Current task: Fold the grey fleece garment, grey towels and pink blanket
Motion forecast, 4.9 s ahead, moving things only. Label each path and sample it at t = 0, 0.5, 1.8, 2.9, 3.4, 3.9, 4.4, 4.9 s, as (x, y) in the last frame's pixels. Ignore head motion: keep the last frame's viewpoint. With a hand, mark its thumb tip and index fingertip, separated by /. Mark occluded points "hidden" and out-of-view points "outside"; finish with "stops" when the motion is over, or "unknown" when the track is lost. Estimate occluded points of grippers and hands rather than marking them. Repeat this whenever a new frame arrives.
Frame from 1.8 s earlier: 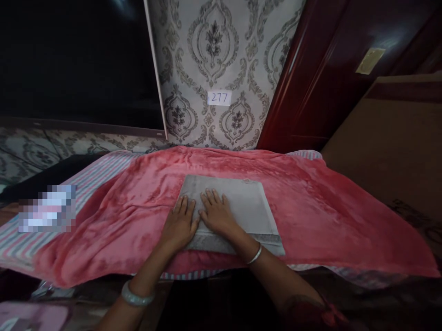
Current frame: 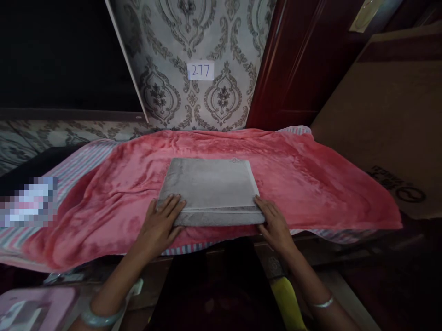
left hand: (180, 224)/(186, 203) (153, 222)/(174, 203) unknown
right hand: (262, 222)/(254, 198) (263, 219)/(255, 194) (241, 165)/(243, 160) (238, 168)/(242, 161) (207, 171)/(208, 161) (208, 173)/(209, 164) (176, 173)/(175, 165) (236, 171)/(239, 163)

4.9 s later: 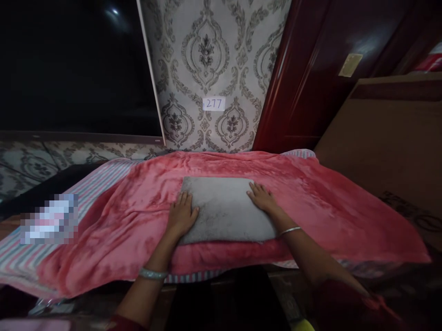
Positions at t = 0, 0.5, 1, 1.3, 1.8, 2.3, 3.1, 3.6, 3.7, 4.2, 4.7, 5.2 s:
folded grey towel: (222, 208) (222, 208) (222, 208) (222, 208) (222, 208) (222, 208) (222, 208) (222, 208) (222, 208) (222, 208) (219, 224) (216, 228)
left hand: (196, 208)/(190, 196) (198, 221)/(196, 208) (201, 225)/(197, 209) (201, 224)/(197, 209) (200, 224)/(196, 208) (199, 224)/(196, 209) (197, 224)/(195, 211) (173, 224)/(169, 214) (177, 227)/(173, 216) (202, 256)/(203, 252) (198, 235)/(196, 230) (196, 231)/(190, 224)
right hand: (248, 192)/(250, 184) (198, 220)/(196, 205) (262, 223)/(262, 209) (220, 227)/(220, 207) (254, 238)/(256, 218) (213, 213)/(212, 196) (252, 202)/(254, 192) (252, 220)/(252, 209) (242, 229)/(241, 215) (228, 233)/(213, 217) (203, 253)/(194, 239) (223, 221)/(213, 216)

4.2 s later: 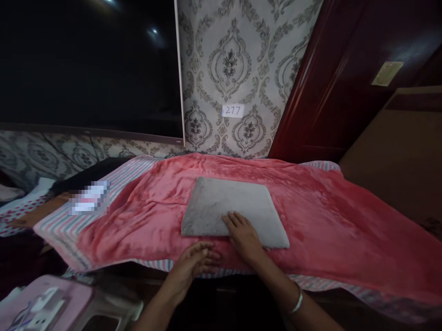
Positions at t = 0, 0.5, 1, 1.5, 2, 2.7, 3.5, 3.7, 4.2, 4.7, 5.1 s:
folded grey towel: (233, 210) (227, 222) (224, 225) (221, 218) (222, 234) (233, 248) (274, 226) (253, 212) (230, 211) stops
left hand: (209, 247)/(211, 245) (208, 228)/(206, 224) (205, 225)/(201, 218) (204, 215)/(205, 203) (201, 220)/(216, 196) (207, 221)/(217, 195) (198, 235)/(198, 227) (195, 201)/(194, 193) (201, 193)/(199, 186) (198, 195)/(194, 183) (198, 192)/(197, 183)
right hand: (236, 233)/(223, 216) (210, 246)/(203, 232) (231, 219)/(223, 214) (222, 188)/(209, 148) (248, 203)/(229, 186) (267, 235)/(254, 221) unknown

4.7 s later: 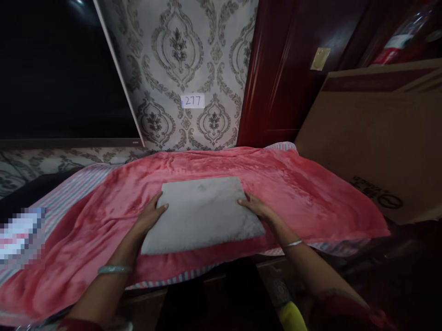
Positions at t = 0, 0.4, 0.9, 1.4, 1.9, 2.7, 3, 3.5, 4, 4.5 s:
left hand: (167, 202)/(162, 189) (166, 198)/(165, 188) (199, 193)/(193, 184) (200, 193)/(194, 183) (198, 192)/(193, 183) (223, 204)/(217, 191) (184, 202)/(178, 190) (238, 230)/(236, 211) (187, 230)/(182, 214) (206, 197)/(206, 185)
right hand: (237, 197)/(236, 188) (244, 202)/(243, 192) (215, 191)/(220, 181) (219, 194)/(223, 184) (227, 224)/(222, 209) (235, 201)/(229, 189) (235, 201)/(229, 189) (235, 209)/(227, 198) (229, 214)/(224, 204) (236, 175)/(236, 166)

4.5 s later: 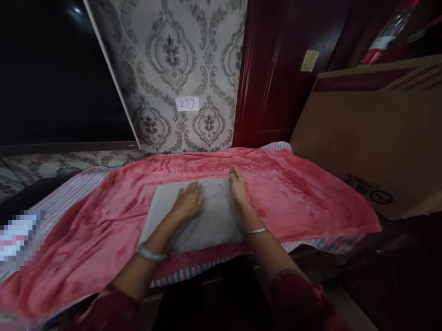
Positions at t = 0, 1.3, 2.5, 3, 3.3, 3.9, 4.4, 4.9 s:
left hand: (199, 198)/(200, 186) (178, 200)/(173, 191) (208, 232)/(204, 214) (158, 220)/(151, 208) (160, 203)/(157, 196) (158, 206)/(150, 198) (154, 206)/(146, 198) (159, 210)/(149, 195)
right hand: (229, 175)/(229, 167) (223, 178)/(221, 174) (241, 203)/(235, 195) (239, 200)/(237, 193) (239, 191)/(240, 183) (232, 196)/(235, 186) (233, 196)/(238, 185) (230, 202)/(231, 184)

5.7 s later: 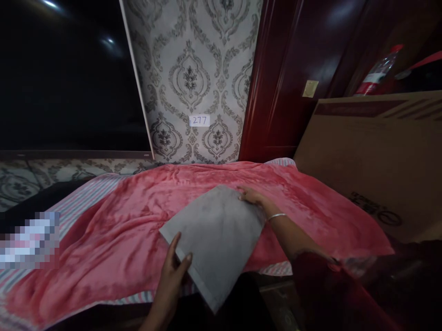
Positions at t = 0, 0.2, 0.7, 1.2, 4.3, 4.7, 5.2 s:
folded grey towel: (215, 237) (215, 236) (213, 237) (216, 234) (210, 209) stops
left hand: (189, 248)/(176, 231) (189, 251)/(176, 234) (183, 258)/(170, 245) (201, 251)/(199, 247) (184, 225)/(179, 210) (181, 225)/(174, 213) (207, 234)/(206, 218)
right hand: (238, 195)/(234, 186) (237, 199)/(235, 197) (261, 207)/(259, 204) (254, 255)/(235, 259) (239, 227)/(244, 207) (243, 231)/(246, 217) (217, 231)/(214, 216)

